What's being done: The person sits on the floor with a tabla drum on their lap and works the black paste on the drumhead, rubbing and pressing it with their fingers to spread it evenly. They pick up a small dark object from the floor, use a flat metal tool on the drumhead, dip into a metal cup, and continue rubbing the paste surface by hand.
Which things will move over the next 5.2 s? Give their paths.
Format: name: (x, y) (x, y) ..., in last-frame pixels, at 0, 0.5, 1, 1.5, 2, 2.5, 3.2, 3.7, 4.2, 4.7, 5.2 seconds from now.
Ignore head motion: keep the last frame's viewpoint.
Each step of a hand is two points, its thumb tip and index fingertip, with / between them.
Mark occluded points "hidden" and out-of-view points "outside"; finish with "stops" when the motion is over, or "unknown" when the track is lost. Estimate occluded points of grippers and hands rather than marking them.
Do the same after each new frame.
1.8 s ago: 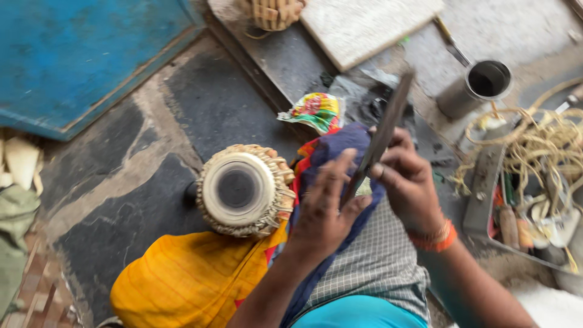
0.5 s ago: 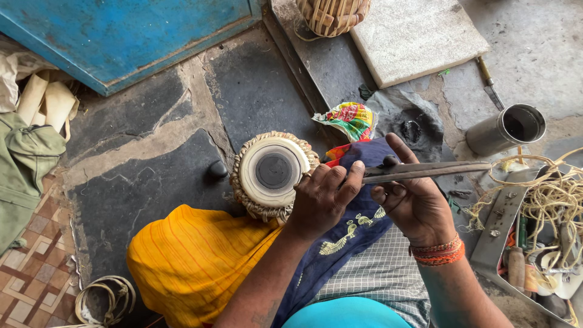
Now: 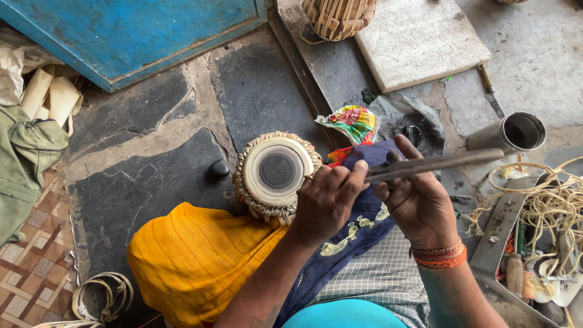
flat metal tool with wooden handle: (419, 166) (418, 190) (427, 175) (412, 154) (423, 170) (416, 168) (389, 161) (378, 168) (377, 185) (370, 185) (374, 182)
grey paste-stained cloth: (410, 123) (410, 123) (410, 123) (410, 123) (410, 123) (410, 123) (410, 123) (407, 129) (405, 130) (404, 131) (395, 128)
left hand: (366, 186)/(365, 163) (354, 190)/(365, 170) (367, 200)/(369, 177) (368, 191)/(361, 164) (367, 200)/(365, 176) (375, 201)/(368, 178) (370, 198)/(365, 200) (361, 205)/(357, 207) (362, 221)/(357, 223) (362, 227)/(358, 222) (363, 227)/(368, 221)
right hand: (415, 169)/(400, 139) (422, 185)/(395, 139) (413, 177)/(454, 139) (416, 174)/(459, 137) (422, 175)/(434, 130) (415, 171)/(415, 150) (386, 185)/(385, 187) (430, 124)/(429, 123) (430, 121)/(432, 110) (419, 163)/(415, 148) (376, 181)/(365, 167)

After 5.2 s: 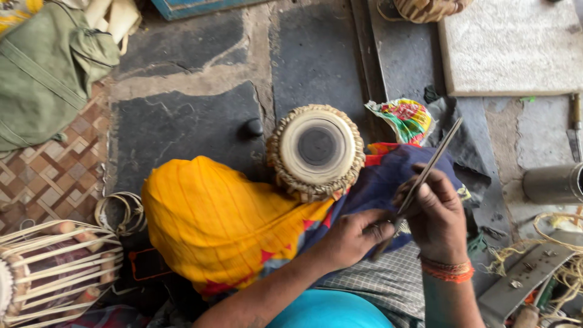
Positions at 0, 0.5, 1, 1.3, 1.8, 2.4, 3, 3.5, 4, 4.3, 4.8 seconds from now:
small tabla drum: (316, 149) (330, 149) (339, 157) (338, 158) (339, 157) (337, 158) (338, 157) (334, 157) (330, 157) (328, 145) (328, 145)
flat metal tool with wooden handle: (417, 187) (392, 163) (400, 172) (402, 169) (406, 170) (394, 174) (401, 172) (406, 168) (402, 175) (445, 188) (393, 198)
grey paste-stained cloth: (457, 141) (457, 141) (457, 141) (457, 141) (457, 141) (457, 141) (457, 141) (457, 141) (457, 141) (457, 141) (473, 137)
left hand: (389, 228)/(395, 223) (332, 101)/(338, 93) (337, 110)/(346, 110) (335, 109)/(344, 109) (335, 110)/(344, 109) (335, 110)/(344, 110) (333, 110)/(342, 110) (330, 109)/(339, 109) (323, 107)/(330, 104) (357, 168)/(358, 132) (373, 234)/(382, 218)
right hand: (420, 187)/(413, 168) (372, 159)/(358, 142) (381, 174)/(363, 155) (385, 168)/(367, 153) (386, 170)/(368, 153) (379, 180)/(355, 158) (381, 172)/(362, 155) (384, 171)/(365, 152) (378, 177)/(360, 159) (449, 185)/(462, 174) (478, 176)/(485, 165)

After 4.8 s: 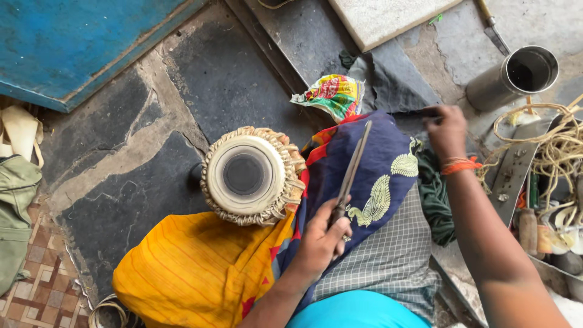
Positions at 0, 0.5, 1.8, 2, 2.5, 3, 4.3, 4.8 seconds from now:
flat metal tool with wooden handle: (349, 178) (366, 169) (408, 133) (406, 138) (400, 135) (377, 141) (385, 130) (385, 130)
left hand: (346, 221)/(349, 200) (348, 217)/(356, 204) (393, 169)/(391, 152) (393, 169)/(390, 152) (377, 179)/(373, 148) (364, 182)/(358, 156) (328, 239)/(323, 216) (307, 235)/(304, 215)
right hand: (422, 113)/(422, 100) (452, 56)/(458, 55) (422, 97)/(417, 107) (431, 85)/(420, 106) (414, 80)/(414, 78) (412, 74)/(435, 63) (492, 76)/(502, 75) unknown

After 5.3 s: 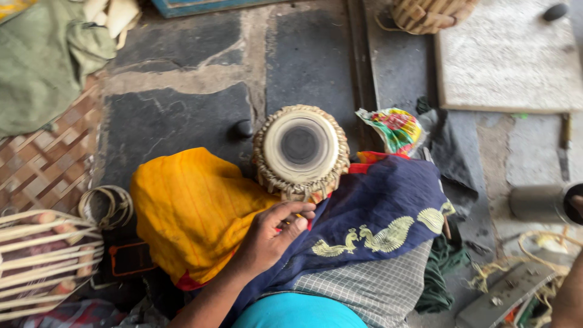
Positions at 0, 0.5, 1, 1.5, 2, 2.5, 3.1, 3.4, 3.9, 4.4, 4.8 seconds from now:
dark green rag: (442, 269) (442, 269) (442, 269) (442, 269) (442, 269) (452, 250) (454, 249) (453, 250) (461, 247) (453, 261) (455, 259)
left hand: (304, 221)/(312, 208) (304, 222)/(313, 209) (290, 224)/(300, 209) (290, 226)/(300, 211) (294, 227)/(303, 214) (291, 227)/(300, 214) (265, 200)/(274, 186) (270, 202)/(279, 188) (264, 203)/(272, 187) (263, 201)/(271, 187) (230, 153)/(237, 139)

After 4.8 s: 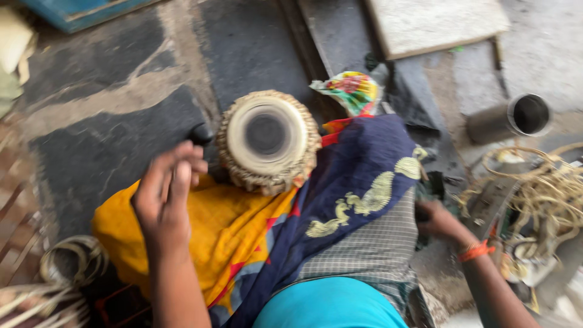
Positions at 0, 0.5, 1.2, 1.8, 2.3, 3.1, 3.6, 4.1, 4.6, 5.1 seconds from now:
small tabla drum: (267, 137) (267, 137) (267, 137) (274, 139) (276, 143) (270, 135) (277, 140) (279, 141) (280, 141) (268, 137)
dark green rag: (430, 199) (432, 202) (433, 214) (395, 196) stops
left hand: (184, 165)/(187, 148) (198, 100)/(193, 99) (238, 98)/(238, 91) (270, 96)/(267, 96) (274, 100)/(280, 97) (256, 98)/(245, 95) (270, 98)/(276, 93) (275, 99)/(282, 91) (273, 98)/(280, 94) (257, 100)/(257, 93)
right hand: (409, 220)/(406, 201) (402, 209)/(409, 206) (405, 208)/(410, 200) (309, 200)/(309, 142) (283, 207)/(285, 143) (320, 150)/(327, 102) (371, 134)/(366, 127) (290, 206)/(292, 141) (274, 209)/(286, 140) (277, 173)/(289, 124)

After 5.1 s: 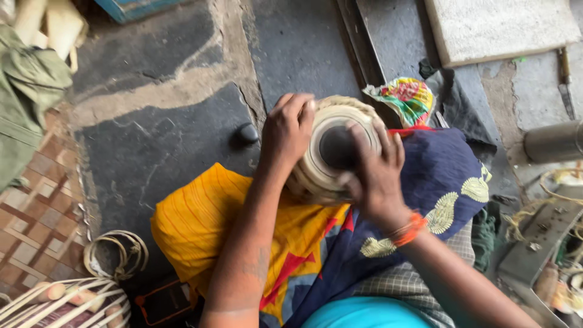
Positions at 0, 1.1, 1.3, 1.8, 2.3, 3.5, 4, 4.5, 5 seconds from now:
left hand: (312, 102)/(311, 95) (331, 100)/(337, 94) (331, 101)/(338, 95) (325, 101)/(332, 95) (329, 97)/(334, 95) (322, 97)/(320, 85) (330, 100)/(336, 92) (319, 103)/(315, 92) (327, 100)/(332, 94)
right hand: (334, 182)/(352, 131) (339, 214)/(346, 149) (335, 229)/(347, 158) (335, 212)/(346, 149) (355, 223)/(349, 157) (357, 205)/(357, 148) (342, 203)/(349, 136) (359, 202)/(361, 142) (342, 203)/(348, 141)

